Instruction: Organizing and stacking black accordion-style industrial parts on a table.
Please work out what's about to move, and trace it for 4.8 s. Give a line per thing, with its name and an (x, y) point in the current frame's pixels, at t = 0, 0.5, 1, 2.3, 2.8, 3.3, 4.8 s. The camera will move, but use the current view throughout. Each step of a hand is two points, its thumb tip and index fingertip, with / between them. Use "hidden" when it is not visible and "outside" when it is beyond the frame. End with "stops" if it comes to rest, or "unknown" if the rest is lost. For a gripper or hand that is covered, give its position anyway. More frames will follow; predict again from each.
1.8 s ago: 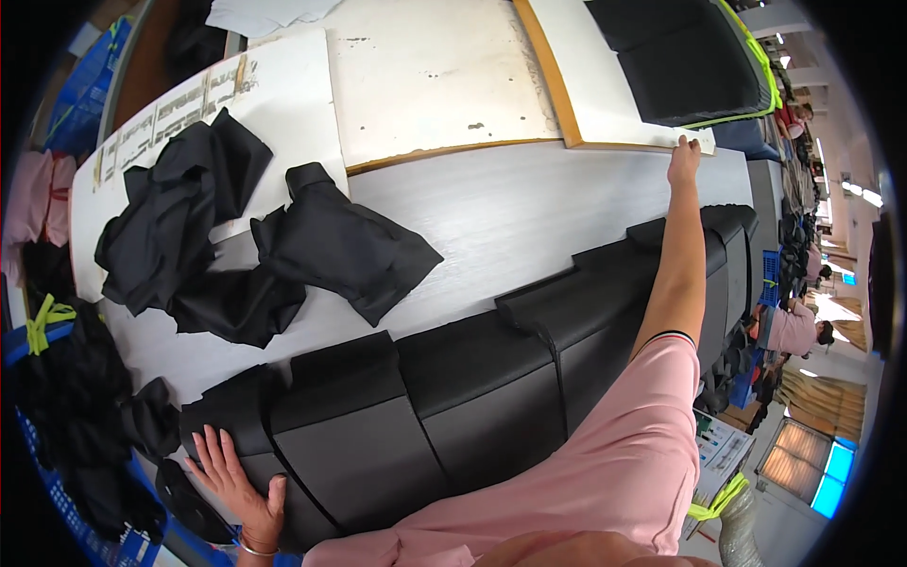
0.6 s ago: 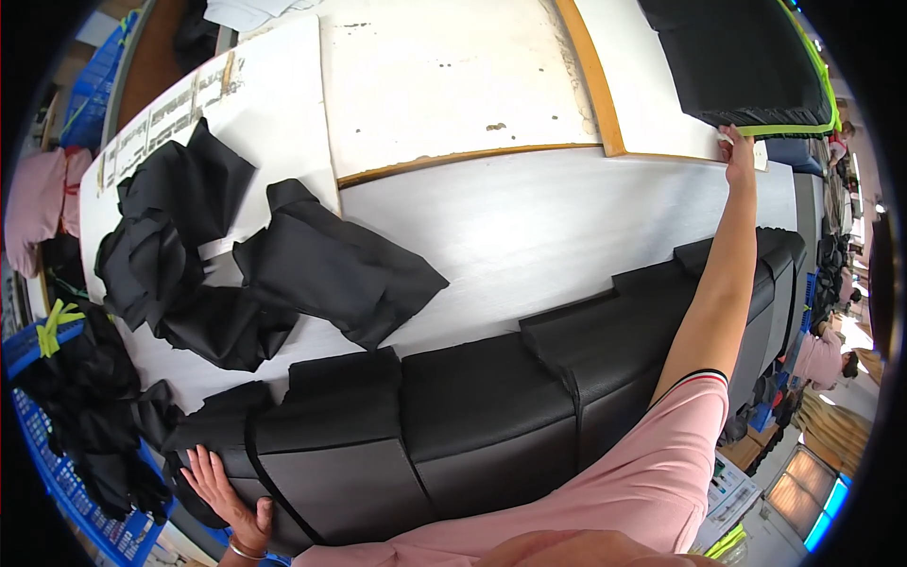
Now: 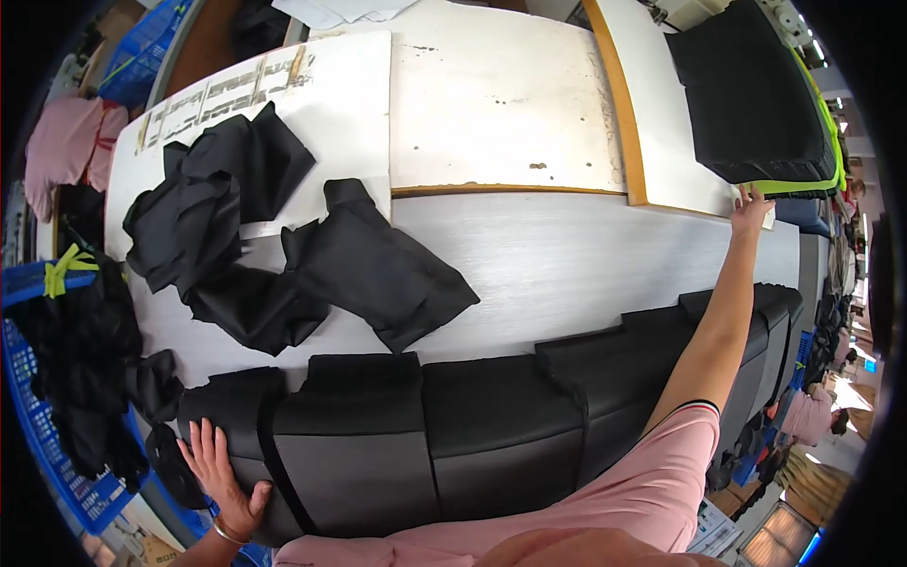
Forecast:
large bundle of black panels: (758, 99) (750, 111) (726, 122) (642, 94) (579, 64) (584, 83) (559, 68)
neon green fabric tie: (829, 149) (819, 142) (818, 132) (772, 49) outside (709, 47) (666, 172)
left hand: (266, 480)/(215, 427) (271, 478)/(217, 424) (276, 465)/(226, 416) (279, 462)/(231, 419) unknown
right hand: (757, 183)/(766, 186) (710, 144)/(713, 158) (630, 162)/(634, 174) (779, 20)/(775, 15) unknown

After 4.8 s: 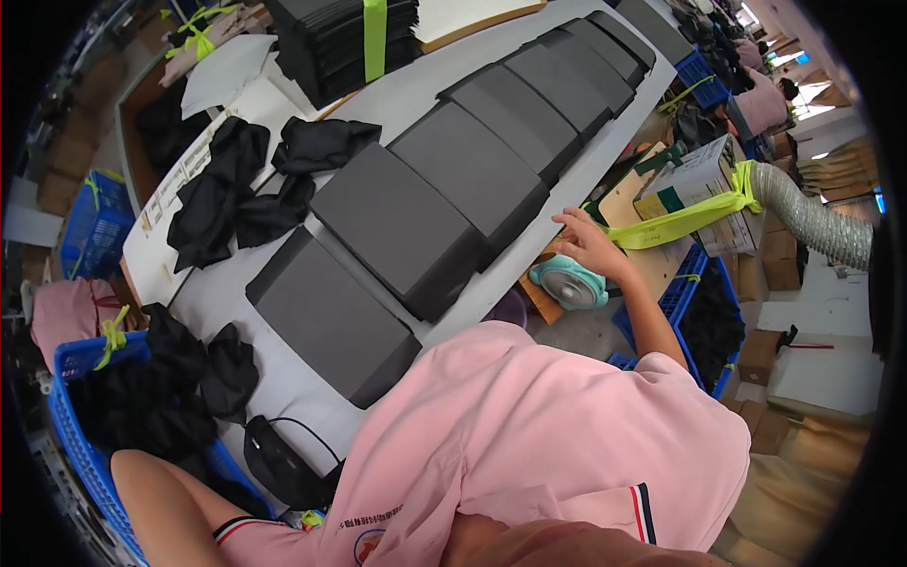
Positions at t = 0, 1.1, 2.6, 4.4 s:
stack of black panels: (330, 319) (328, 310) (296, 240) (296, 240)
stack of black panels: (556, 88) (556, 88) (556, 88) (556, 109)
left hand: outside (298, 323)/(246, 308) (523, 134)/(502, 92) (552, 68)/(520, 53)
right hand: (558, 248)/(554, 220) (583, 137)/(603, 113) (585, 85)/(603, 76) (607, 72)/(610, 96)

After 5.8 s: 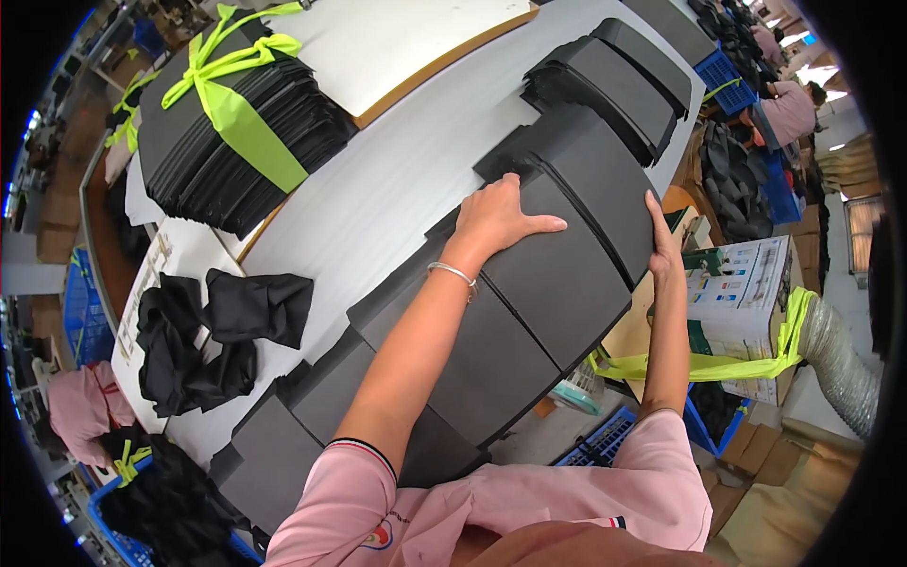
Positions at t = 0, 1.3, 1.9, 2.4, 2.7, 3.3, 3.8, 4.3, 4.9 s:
stack of black panels: (592, 181) (448, 115) (412, 159) stops
stack of black panels: (602, 96) (602, 96) (590, 99) (533, 60) (514, 103) stops
stack of black panels: (648, 61) (648, 61) (648, 61) (648, 61) (649, 81) (613, 73) (610, 55) (568, 35) (560, 56)
left hand: (560, 232)/(509, 200) (575, 244)/(528, 209) (532, 168)/(512, 124) (502, 179)/(508, 147) (505, 183)/(507, 148) (507, 189)/(506, 151) (514, 189)/(512, 151) (510, 174)/(497, 148) (445, 158)/(416, 132)
right hand: (645, 188)/(623, 195) (504, 90)/(499, 116) (644, 107)/(642, 129) (552, 73)/(554, 91) (634, 122)/(658, 138) (615, 139)/(627, 136) (608, 125)/(611, 118) (577, 119)/(576, 115) (564, 147)/(563, 139)

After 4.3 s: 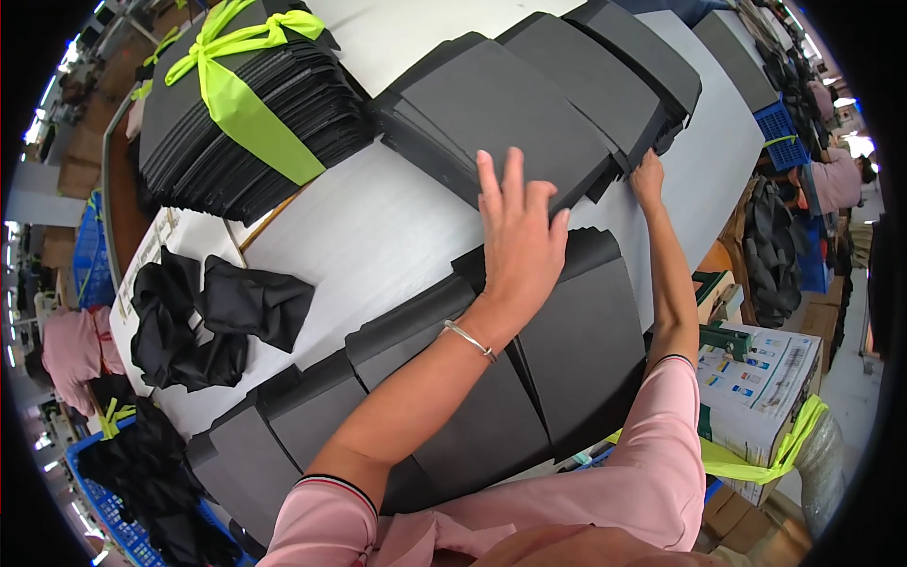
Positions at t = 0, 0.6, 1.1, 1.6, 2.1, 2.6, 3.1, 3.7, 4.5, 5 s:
stack of black panels: (207, 468) (207, 468) (207, 468) (234, 477) (248, 480) (243, 472) (269, 466) (380, 457) (408, 441) (411, 439)
stack of black panels: (255, 461) (255, 461) (255, 461) (255, 461) (263, 497) (282, 485) (349, 482) (466, 428) (490, 420) (508, 424)
stack of black panels: (319, 411) (319, 411) (319, 411) (319, 411) (355, 464) (370, 451) (449, 446) (576, 378) (594, 376) (594, 381)
stack of black panels: (461, 397) (461, 397) (461, 397) (461, 397) (469, 400) (472, 387) (553, 375) (655, 315) (666, 302) (652, 313)
stack of black panels: (581, 340) (581, 340) (581, 340) (586, 324) (594, 327) (587, 356) (652, 324) (722, 248) (725, 249) (730, 259)
stack of black panels: (649, 64) (638, 87) (661, 135) (661, 135) (661, 135) (661, 135) (661, 135) (661, 135) (661, 135) (632, 56)
left hand: (557, 217)/(549, 185) (487, 186)/(457, 149) (479, 148)/(452, 116) (222, 223)/(231, 135) (190, 451)/(181, 443) (230, 468)/(245, 456) (268, 477)/(288, 462) (363, 475)/(365, 444) (404, 479)/(394, 439) (413, 482)/(395, 442)
right hand: (639, 157)/(639, 151) (620, 185)/(621, 176) (676, 239)/(675, 224) (559, 325)/(613, 272) (569, 318)/(622, 266) (555, 324)/(616, 274) (625, 292)/(666, 245) (695, 217)/(714, 206) (703, 149)/(727, 135) (662, 88)/(682, 90)

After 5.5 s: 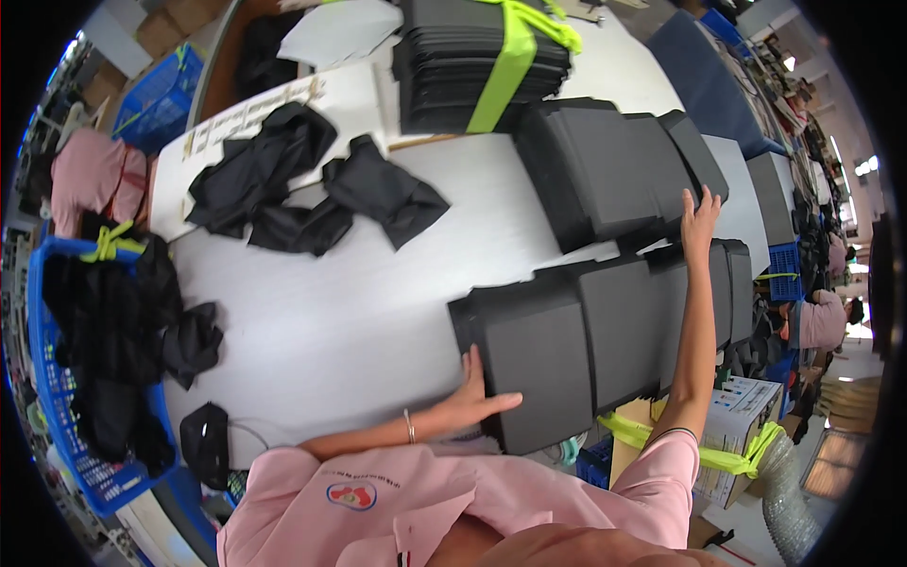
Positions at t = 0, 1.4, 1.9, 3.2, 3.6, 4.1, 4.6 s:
large bundle of black panels: (475, 64) (475, 64) (475, 64) (475, 64) (468, 48) (468, 40) (481, 41)
neon green fabric tie: (516, 28) (516, 28) outside (505, 7) (502, 4) outside outside
stack of black panels: (522, 366) (510, 351) stops
left hand: (513, 397)/(474, 348) (289, 416)/(273, 385) (285, 420)/(270, 395) (335, 221)/(334, 167) outside outside (490, 5)/outside
right hand: (684, 186)/(704, 179) (486, 188)/(494, 151) outside (510, 13)/(504, 11) (500, 5)/(508, 10) outside outside

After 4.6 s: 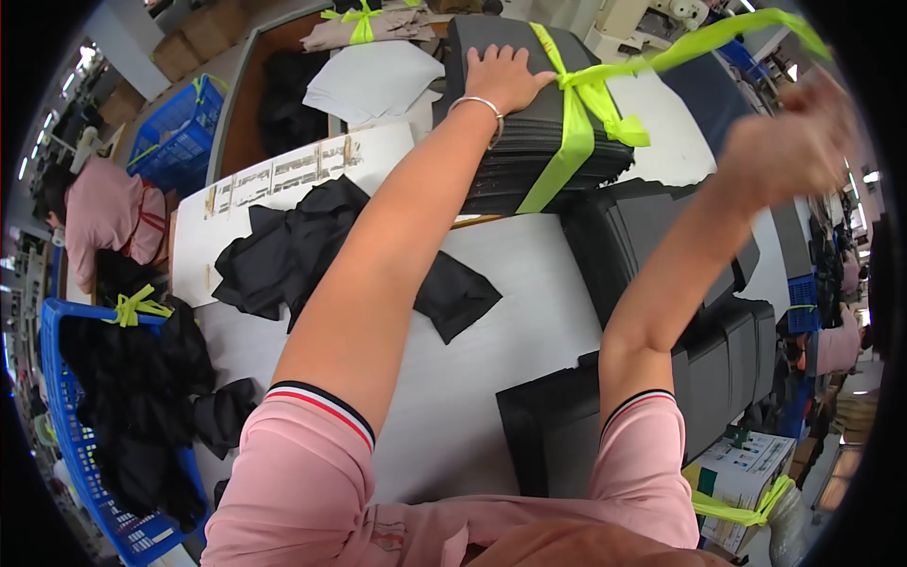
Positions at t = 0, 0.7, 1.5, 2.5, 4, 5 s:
neon green fabric tie: (584, 82) (567, 116) (630, 166) (639, 166) (639, 166) hidden
thin stack of black panels: hidden hidden hidden (540, 101) (391, 507) (389, 514)
left hand: (553, 82)/(524, 56) (541, 82)/(510, 54) (550, 83)/(516, 49) (547, 82)/(516, 53) (379, 541)/(382, 519) (389, 528)/(391, 508)
right hand: (799, 72)/(788, 69) (587, 91)/(582, 89) (647, 155)/(651, 149) (552, 154)/(538, 161) (392, 527)/(411, 487) (413, 505)/(416, 493)

